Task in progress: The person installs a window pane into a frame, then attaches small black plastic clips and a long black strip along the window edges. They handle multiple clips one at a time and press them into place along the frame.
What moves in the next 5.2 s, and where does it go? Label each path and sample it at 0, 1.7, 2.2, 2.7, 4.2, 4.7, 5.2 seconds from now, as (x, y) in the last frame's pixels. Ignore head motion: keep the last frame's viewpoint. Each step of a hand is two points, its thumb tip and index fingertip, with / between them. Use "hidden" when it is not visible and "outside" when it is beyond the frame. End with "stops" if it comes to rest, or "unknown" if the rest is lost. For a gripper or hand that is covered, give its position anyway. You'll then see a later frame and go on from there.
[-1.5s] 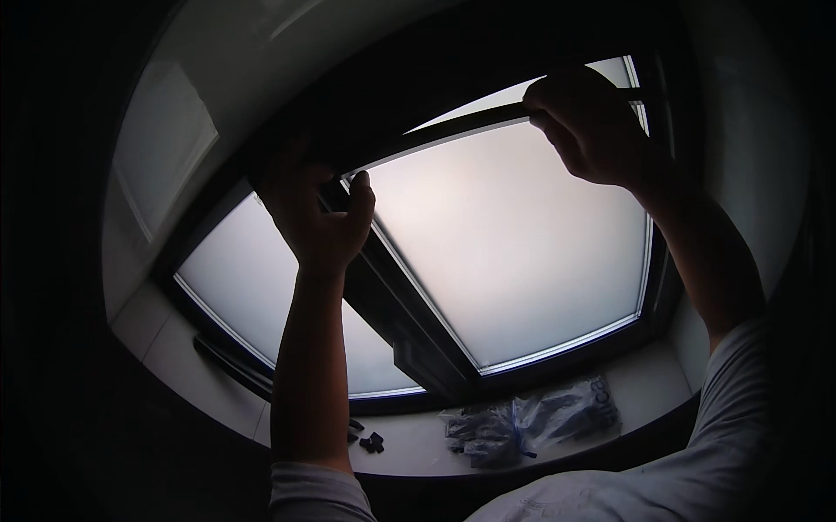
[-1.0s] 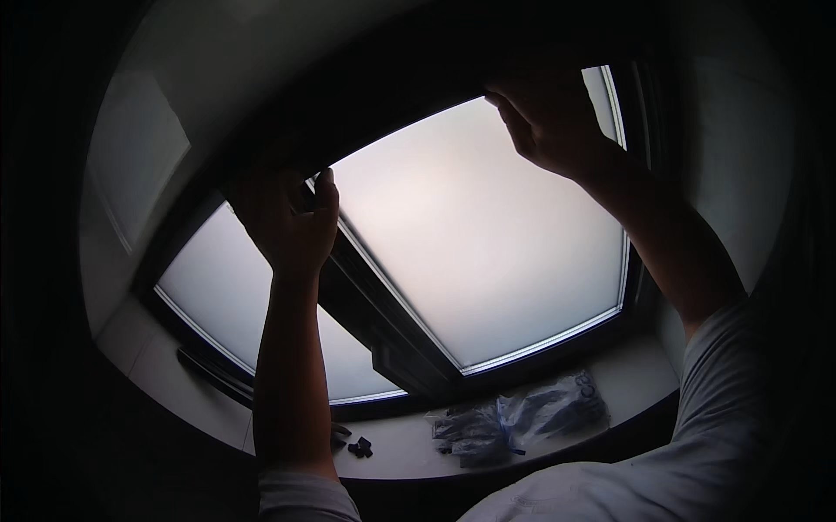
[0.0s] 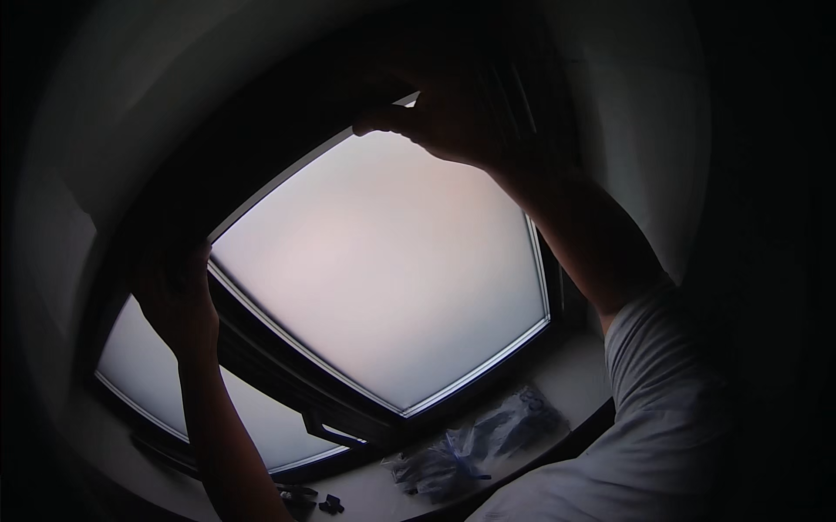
long black strip: (327, 136) (345, 130) (323, 137) stops
long black strip: (178, 461) (178, 461) (178, 461) (226, 484) (508, 200) (515, 194) (511, 200)
left hand: (205, 252)/(159, 233) (231, 225)/(172, 194) (222, 313)/(196, 297) (212, 466)/(207, 480) (503, 207)/(501, 197) (517, 189)/(501, 181) (516, 189)/(504, 182)
right hand: (358, 125)/(369, 96) (437, 92)/(459, 41) (464, 97)/(465, 69) (509, 126)/(505, 86) (530, 256)/(536, 249) (532, 257)/(546, 255) (536, 256)/(551, 254)

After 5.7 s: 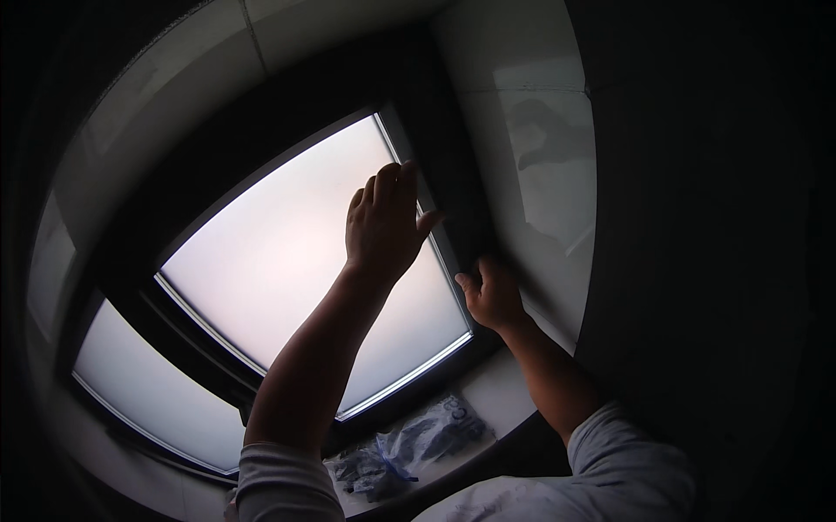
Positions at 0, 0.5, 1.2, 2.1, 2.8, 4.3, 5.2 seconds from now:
long black strip: (436, 222) (436, 227) (436, 226) (451, 250) (461, 217) stops
long black strip: (163, 458) (163, 458) (163, 458) (163, 458) (163, 458) (260, 365) (251, 381)
left hand: (433, 219)/(412, 162) (427, 216)/(410, 132) (427, 213)/(409, 121) (431, 218)/(430, 160) (189, 474)/(184, 484) (259, 356)/(249, 363) (248, 350)/(238, 367)
right hand: (459, 277)/(476, 276) (459, 277)/(475, 278) (456, 282)/(472, 285) (477, 318)/(494, 306) (496, 302)/(512, 276) (315, 409)/(319, 387) (292, 404)/(310, 394)

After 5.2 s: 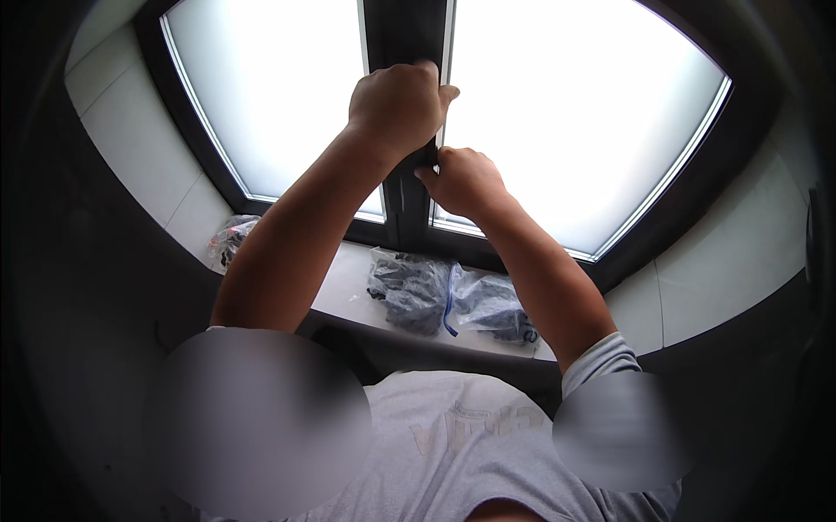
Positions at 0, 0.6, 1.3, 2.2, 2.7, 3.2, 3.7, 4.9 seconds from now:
long black strip: (431, 117) (440, 88) (438, 79) (440, 99) (440, 106) (440, 106) (440, 106) hidden
small clear bag of parts: (231, 243) (231, 243) (231, 243) (231, 243) (231, 243) (231, 243) (231, 243) (244, 229)
left hand: (453, 90)/(418, 95) (448, 36)/outside (447, 23)/outside (454, 45)/outside (449, 38)/outside (438, 31)/outside (387, 56)/outside (220, 218)/(221, 216)
right hand: (422, 173)/(443, 178) (418, 176)/(440, 182) (421, 188)/(435, 192) (419, 227)/(434, 234) (442, 229)/(448, 235) (441, 331)/(442, 320) (433, 328)/(446, 316) (455, 328)/(466, 319)

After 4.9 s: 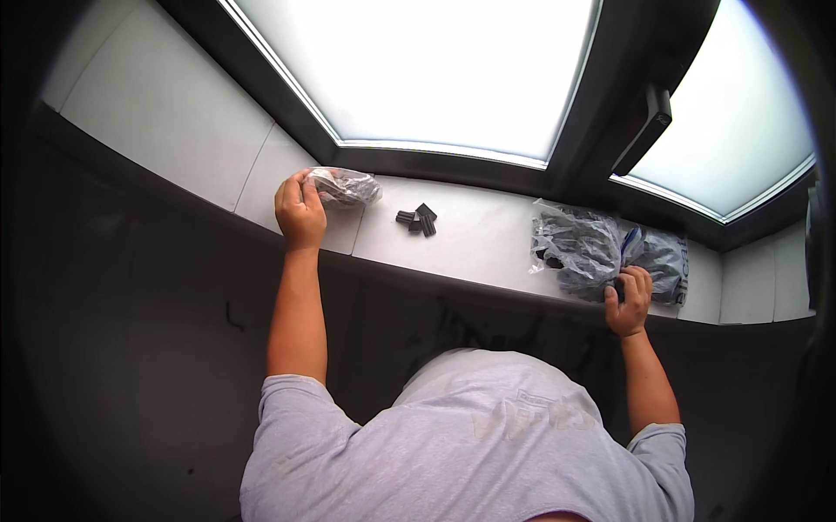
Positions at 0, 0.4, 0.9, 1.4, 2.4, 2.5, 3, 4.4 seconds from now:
small clear bag of parts: (342, 188) (339, 211) (322, 288) (368, 348) (411, 297) (411, 297) (394, 296) (410, 324)
bunch of small black plastic clips: (418, 219) (418, 219) (418, 219) (407, 220) (369, 337) (369, 337) (381, 326) (381, 333)
large clear bag of black parts with blue zipper: (611, 254) (611, 254) (611, 254) (611, 254) (611, 254) (611, 254) (611, 254) (595, 244)
left hand: (309, 180)/(309, 177) (299, 183)/(294, 177) (282, 258)/(296, 269) (347, 319)/(356, 332) (379, 299)/(405, 290) (379, 298)/(407, 290) (380, 297)/(400, 289) (374, 305)/(379, 317)
right hand: (610, 287)/(620, 278) (608, 287)/(619, 280) (505, 267)/(505, 254) (410, 230)/(414, 215) (394, 339)/(375, 326) (393, 340)/(375, 327) (405, 330)/(387, 316) (559, 267)/(579, 226)

